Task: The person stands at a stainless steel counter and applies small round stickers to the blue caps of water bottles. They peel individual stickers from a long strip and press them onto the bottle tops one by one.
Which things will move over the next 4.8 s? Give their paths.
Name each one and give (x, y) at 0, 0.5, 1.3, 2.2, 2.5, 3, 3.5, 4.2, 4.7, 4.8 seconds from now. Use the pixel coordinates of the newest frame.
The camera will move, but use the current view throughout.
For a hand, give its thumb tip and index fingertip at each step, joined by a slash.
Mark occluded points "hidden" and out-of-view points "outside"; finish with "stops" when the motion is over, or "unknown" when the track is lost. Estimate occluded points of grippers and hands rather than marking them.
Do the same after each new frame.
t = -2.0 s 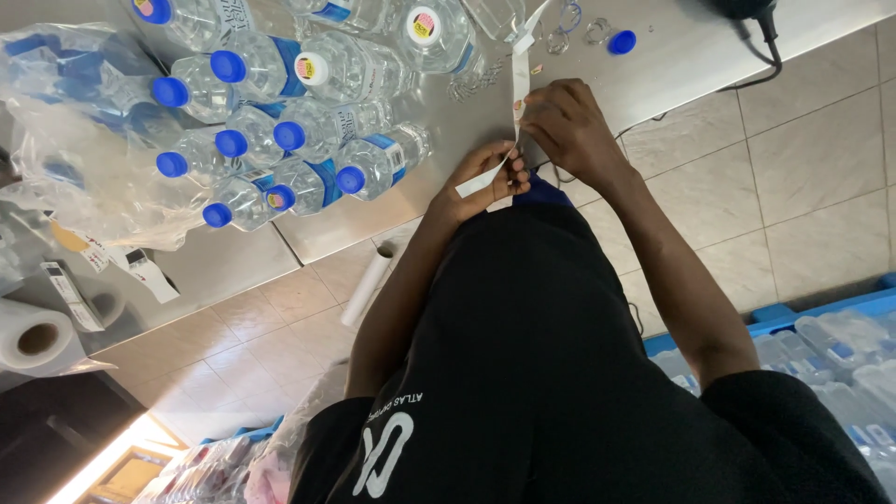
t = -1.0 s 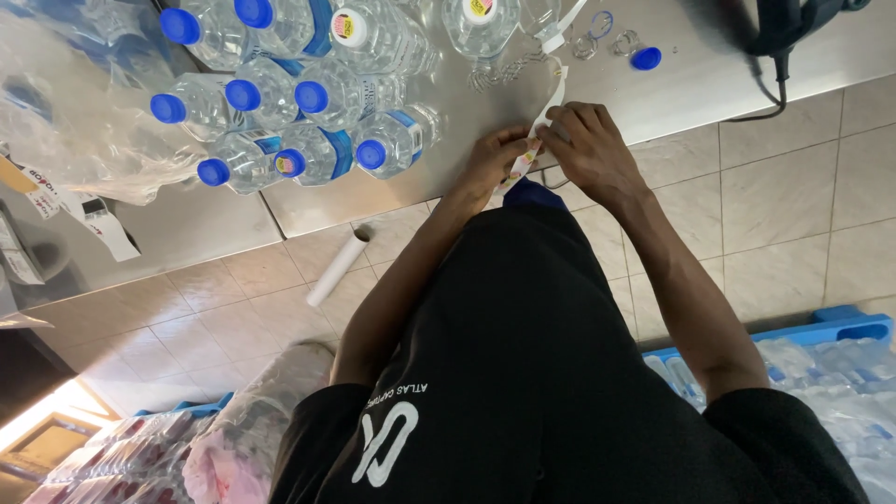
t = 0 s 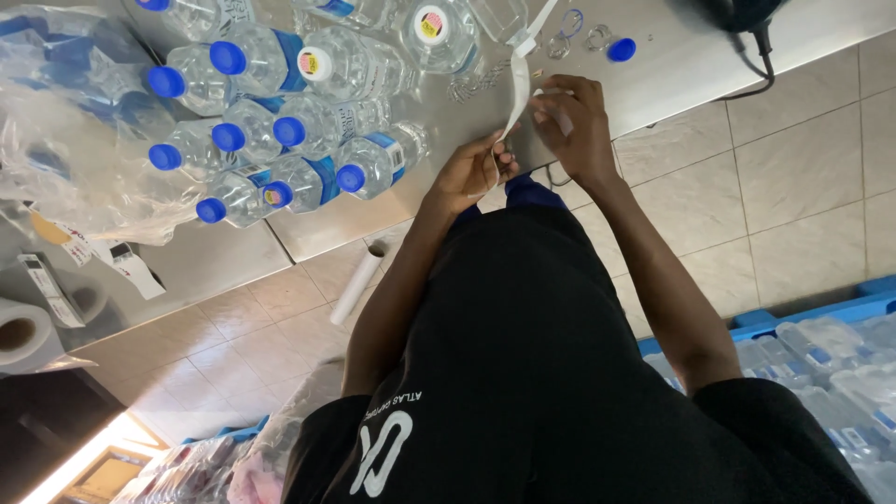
long white sticker backing strip: (519, 87) (517, 87) (485, 95) (496, 108) (495, 110) (494, 105) (490, 97) (498, 96) stops
left hand: (500, 133)/(517, 125) (503, 145)/(517, 118) (490, 147)/(487, 136) (485, 154)/(501, 149) (473, 149)/(490, 145) (485, 151)/(488, 150) (483, 162)/(485, 141) (487, 160)/(490, 142) (492, 162)/(494, 136) (493, 162)/(495, 136)
right hand: (538, 112)/(532, 99) (518, 90)/(518, 78) (497, 131)/(498, 129) (493, 153)/(482, 141) (528, 140)/(476, 144) (528, 131)/(511, 114) (535, 95)/(538, 89) (535, 99)/(536, 94) (496, 134)/(491, 130) (490, 136)/(488, 130)

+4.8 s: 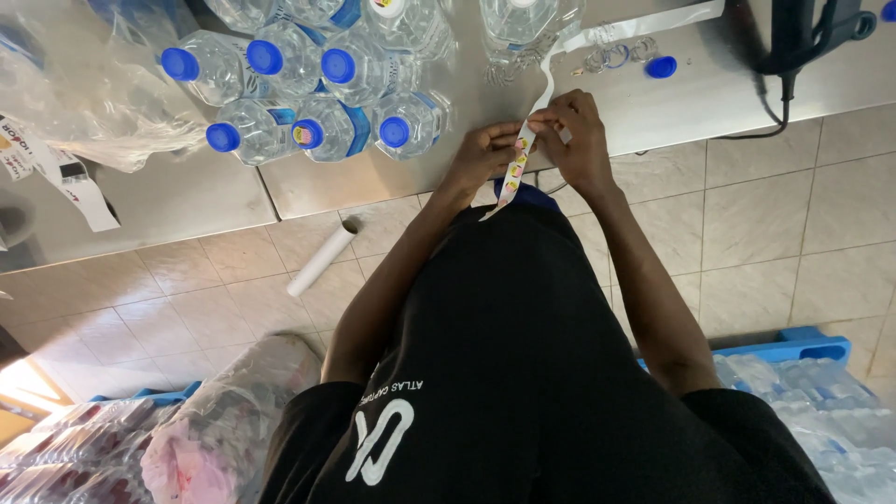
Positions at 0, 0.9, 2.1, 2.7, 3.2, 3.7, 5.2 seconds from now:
long white sticker backing strip: (549, 84) (535, 73) (535, 75) (536, 74) (541, 72) (574, 70) (600, 63)
left hand: (521, 150)/(526, 125) (516, 128)/(517, 125) (521, 124)/(528, 108) (524, 118)/(529, 104) (533, 124)/(539, 117) (528, 134)/(538, 132) (343, 247)/(370, 206)
right hand: (532, 122)/(530, 115) (594, 97)/(588, 85) (562, 99)/(557, 102) (538, 115)/(537, 107) (541, 104)/(553, 93) (595, 62)/(593, 43) (664, 49)/(673, 28)

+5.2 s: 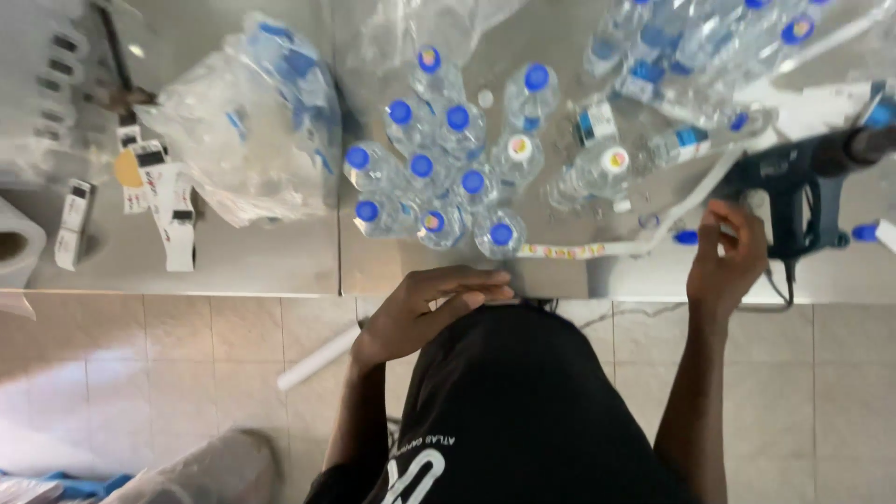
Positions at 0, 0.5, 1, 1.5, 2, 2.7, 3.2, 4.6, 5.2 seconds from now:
left hand: (482, 298)/(511, 271) (427, 162)/(439, 144) (355, 135)/(350, 106) (412, 225)/(391, 195) (418, 222)/(407, 196) stops
right hand: (709, 219)/(716, 206) (535, 189)/(531, 171) (413, 73)/(414, 64) (414, 223)/(411, 212) (404, 218)/(404, 212) (404, 216)/(405, 213) (405, 219)/(406, 219) (401, 215)/(402, 212) (401, 215)/(399, 210)

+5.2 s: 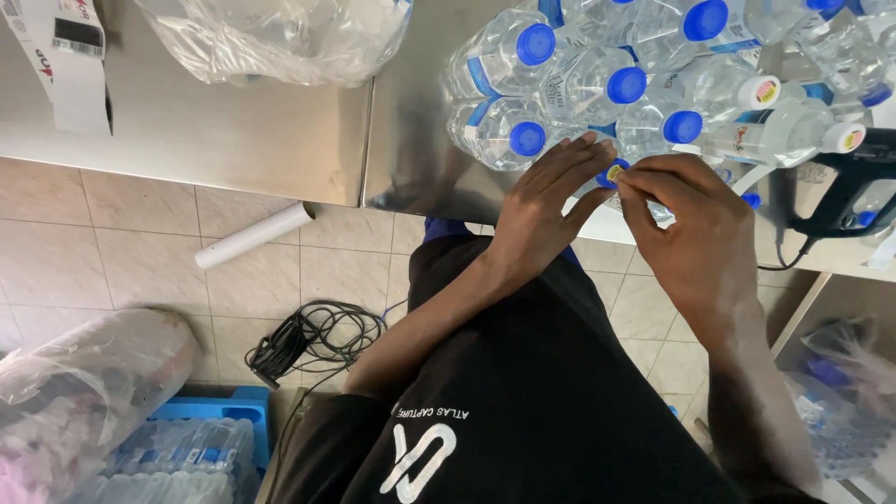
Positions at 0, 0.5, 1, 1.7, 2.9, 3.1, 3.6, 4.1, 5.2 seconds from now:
right hand: (622, 183)/(621, 175) (612, 189)/(614, 188) (618, 187)/(616, 189) (616, 180)/(624, 195) (613, 176)/(617, 181) (613, 177)/(615, 176) (613, 181)/(617, 176) (612, 183)/(619, 184) (613, 197)/(615, 176)

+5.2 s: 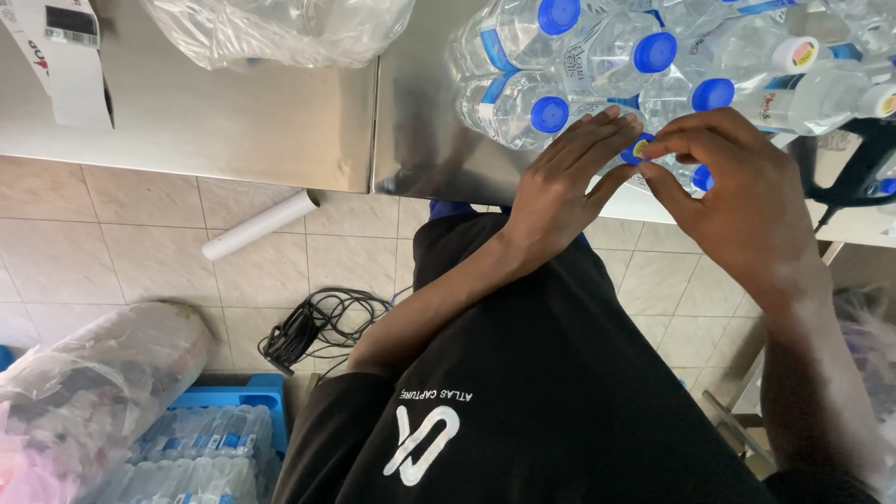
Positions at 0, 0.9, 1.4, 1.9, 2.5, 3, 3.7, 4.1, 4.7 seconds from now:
long white sticker backing strip: (781, 140) (781, 140) (781, 140) (781, 140) (781, 140) (781, 140) (762, 171) (761, 173) (771, 167)
small round yellow and pink sticker: (641, 148) (641, 148) (641, 148) (638, 147) (712, 152) (784, 203) hidden hidden (726, 171)
left hand: (637, 167)/(637, 130) (633, 167)/(636, 129) (633, 166)/(638, 127) (632, 165)/(638, 130) (666, 169)/(669, 131) (761, 250)/(754, 230) (667, 180)/(692, 160) (674, 181)/(689, 167) (683, 194)/(718, 168)
right hand: (643, 171)/(645, 149) (640, 153)/(645, 149) (637, 160)/(650, 139) (644, 149)/(652, 152) (744, 157)/(740, 154) (802, 210)/(803, 204) (745, 179)/(742, 180) (740, 179)/(738, 178) (742, 190)/(740, 170)

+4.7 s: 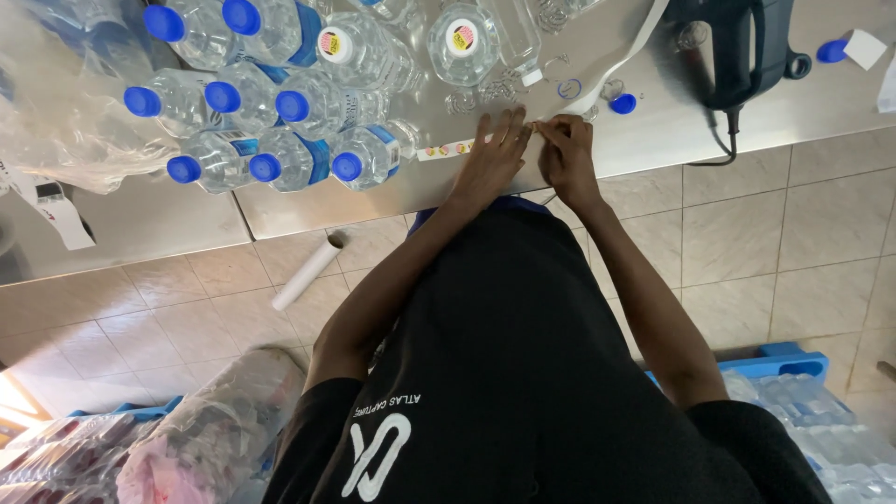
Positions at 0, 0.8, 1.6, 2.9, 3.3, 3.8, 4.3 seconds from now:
long white sticker backing strip: (580, 105) (544, 125) stops
left hand: (521, 159)/(531, 125) (253, 167)/(248, 134) outside outside outside outside outside
right hand: (548, 140)/(535, 121) (431, 66)/(423, 47) outside outside outside outside outside

